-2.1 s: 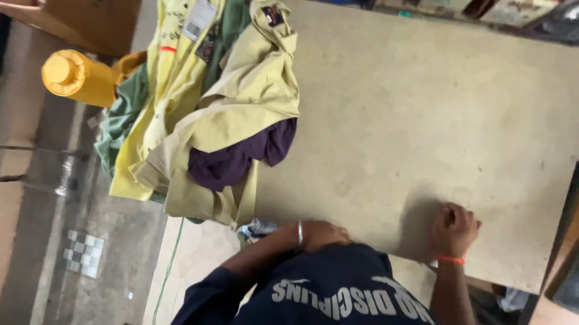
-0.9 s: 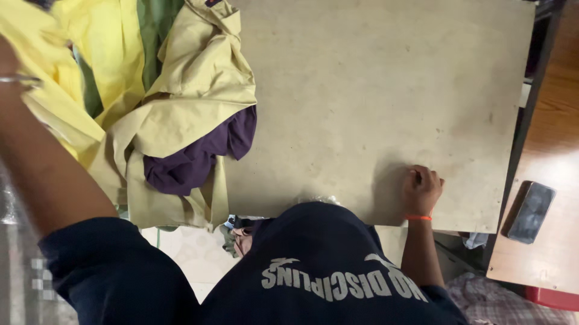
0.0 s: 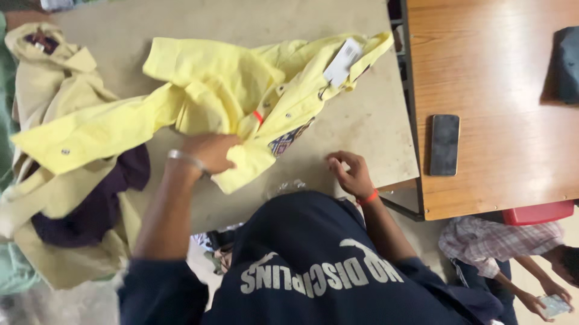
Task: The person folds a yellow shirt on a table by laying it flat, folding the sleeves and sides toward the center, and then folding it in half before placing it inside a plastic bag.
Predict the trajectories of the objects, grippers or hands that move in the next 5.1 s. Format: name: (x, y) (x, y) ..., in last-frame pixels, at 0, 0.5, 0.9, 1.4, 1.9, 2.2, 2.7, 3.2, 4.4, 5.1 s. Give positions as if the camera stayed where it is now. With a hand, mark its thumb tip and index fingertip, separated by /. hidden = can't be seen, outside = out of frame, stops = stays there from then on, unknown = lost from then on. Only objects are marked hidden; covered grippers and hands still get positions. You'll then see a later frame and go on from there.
yellow shirt with black lettering: (231, 99) (236, 103) (248, 149) (266, 123) (280, 105) (283, 109) (276, 116) (277, 126) (242, 158) (291, 155)
left hand: (235, 166)/(242, 144) (237, 185)/(226, 162) (231, 267)/(224, 235) (140, 92)/(9, 26) (243, 187)/(233, 153) (231, 185)/(222, 162) (210, 182)/(208, 175) (186, 213)/(183, 211) outside/(23, 231) (244, 131)/(221, 101)
right hand: (332, 160)/(328, 156) (332, 114)/(328, 76) (334, 150)/(334, 140) (405, 81)/(410, 72) (365, 131)/(375, 113) (361, 138)/(366, 110) (290, 118)/(286, 93) (330, 127)/(334, 111) (364, 187)/(346, 147) (358, 187)/(354, 171)

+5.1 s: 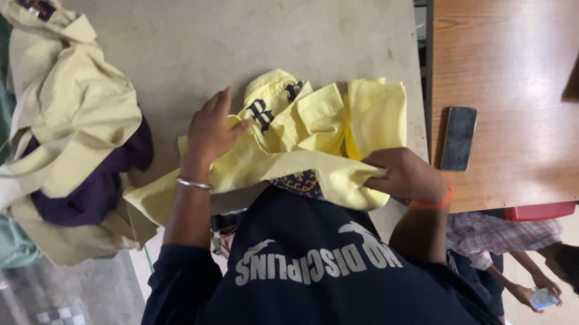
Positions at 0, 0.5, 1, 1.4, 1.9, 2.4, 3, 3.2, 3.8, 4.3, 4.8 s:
yellow shirt with black lettering: (299, 144) (312, 142) (320, 36) (301, 94) (301, 101) (287, 106) (279, 101) (274, 88) (268, 61) (282, 71) (279, 74)
left hand: (252, 116)/(230, 81) (246, 118)/(236, 113) outside (189, 206)/(187, 188) (211, 96)/(200, 65) (181, 147)/(164, 125) (189, 105)/(164, 82) (177, 99)/(152, 78) (155, 69)/(127, 55) (221, 101)/(204, 76) (291, 150)/(295, 139)
right hand: (364, 183)/(363, 166) (386, 210)/(387, 180) (525, 59)/(533, 40) (371, 163)/(369, 144) (364, 132)/(383, 105) (378, 139)/(402, 119) (346, 124)/(383, 103) (341, 103)/(378, 84) (377, 86)/(374, 76) (411, 122)/(414, 107) (369, 126)/(368, 103)

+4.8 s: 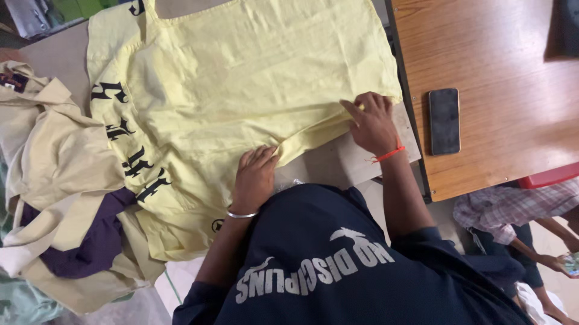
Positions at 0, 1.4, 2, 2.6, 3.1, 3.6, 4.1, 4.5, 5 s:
yellow shirt with black lettering: (249, 90) (247, 105) (246, 113) (250, 116) (251, 113) (252, 105) (252, 109) stops
left hand: (274, 166)/(276, 154) (164, 215)/(152, 220) (189, 224)/(161, 217) (175, 233)/(166, 224) (204, 255)/(198, 225) (185, 259)/(187, 238) (176, 272)/(196, 245) (176, 257)/(178, 245) (167, 242)/(171, 233)
right hand: (349, 124)/(342, 102) (387, 141)/(381, 140) (392, 137)/(384, 136) (393, 138)/(382, 136) (399, 137)/(387, 131) (400, 140)/(397, 137) (406, 142)/(402, 140) stops

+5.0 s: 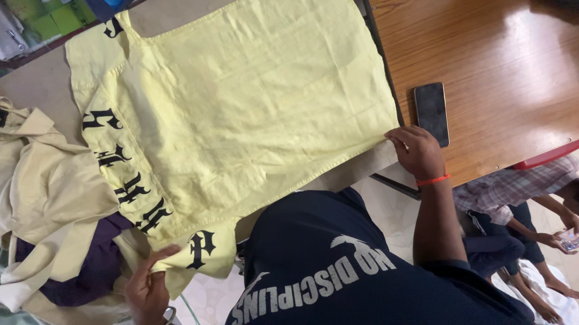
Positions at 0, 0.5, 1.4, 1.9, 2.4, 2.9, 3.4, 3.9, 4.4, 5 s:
yellow shirt with black lettering: (235, 122) (229, 110) (231, 114) (224, 103) (221, 111) (221, 108) (220, 112) (215, 111) (212, 113) (190, 138)
left hand: (161, 265)/(165, 255) (138, 241)/(142, 229) (162, 191)/(140, 173) (167, 163)/(132, 147) (181, 246)/(159, 249) (201, 253)/(185, 250) (169, 258)/(171, 257) (170, 308)/(132, 274) (129, 183)/(92, 129) (123, 240)/(67, 163)
right hand: (393, 138)/(389, 136) (391, 120)/(385, 114) (327, 120)/(341, 89) (316, 85)/(336, 50) (324, 92)/(339, 63) (328, 93)/(341, 65) (327, 94)/(340, 65) (328, 92)/(341, 63) (329, 95)/(342, 66) (303, 115)/(313, 73)

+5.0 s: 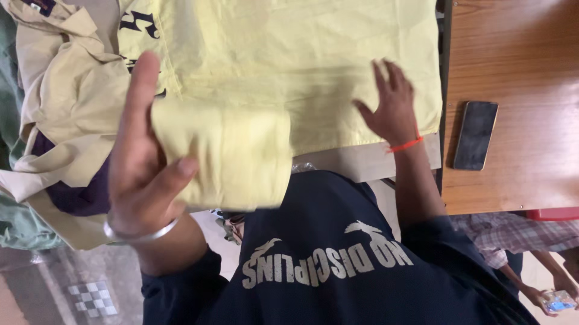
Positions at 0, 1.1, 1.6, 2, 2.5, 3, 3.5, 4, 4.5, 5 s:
yellow shirt with black lettering: (280, 72) (292, 62) (280, 65) (280, 62) (279, 65) (279, 70) (275, 68) (272, 63) (273, 33) (276, 17)
left hand: (191, 156)/(152, 62) (198, 162)/(172, 161) (187, 165)/(170, 169) (192, 178)/(170, 162) (192, 195)/(193, 175) (187, 191)/(190, 179) (173, 187)/(175, 179) (163, 181)/(167, 175) (139, 125)/(139, 116) (162, 66)/(138, 46)
right hand: (357, 98)/(382, 58) (407, 127)/(444, 107) (422, 122)/(450, 105) (435, 123)/(449, 109) (436, 124)/(442, 113) (425, 130)/(427, 123) (430, 120)/(430, 117) (429, 106)/(429, 103) (444, 41)/(449, 46) (425, 10)/outside

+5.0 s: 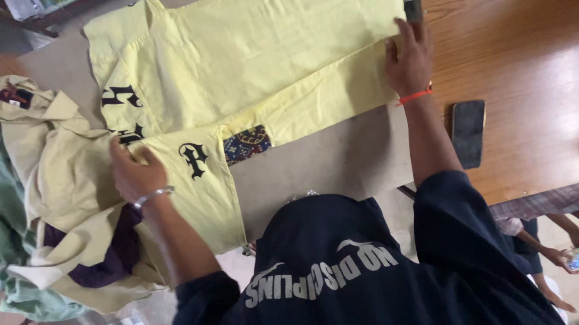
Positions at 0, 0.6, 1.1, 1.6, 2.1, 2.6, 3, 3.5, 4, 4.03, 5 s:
yellow shirt with black lettering: (244, 81) (263, 116) (265, 117) (264, 111) (282, 127) (282, 127) (283, 123) (269, 135) (277, 131) (278, 130) (272, 119)
left hand: (145, 148)/(119, 137) (211, 173)/(180, 157) (178, 227)/(149, 237) (161, 235)/(156, 239) (179, 224)/(162, 195) (190, 219)/(183, 184) (191, 219)/(179, 184) (211, 219)/(208, 224) (245, 162)/(235, 151) (242, 161)/(234, 152) (231, 165)/(211, 149)
right hand: (388, 43)/(390, 27) (385, 124)/(400, 99) (513, 126)/outside (496, 134)/(566, 139) (341, 189)/(335, 173) (284, 240)/(275, 162) (288, 213)/(270, 197) (377, 225)/(371, 205) (412, 207)/(410, 186) (413, 207)/(411, 183) (387, 135)/(407, 107)

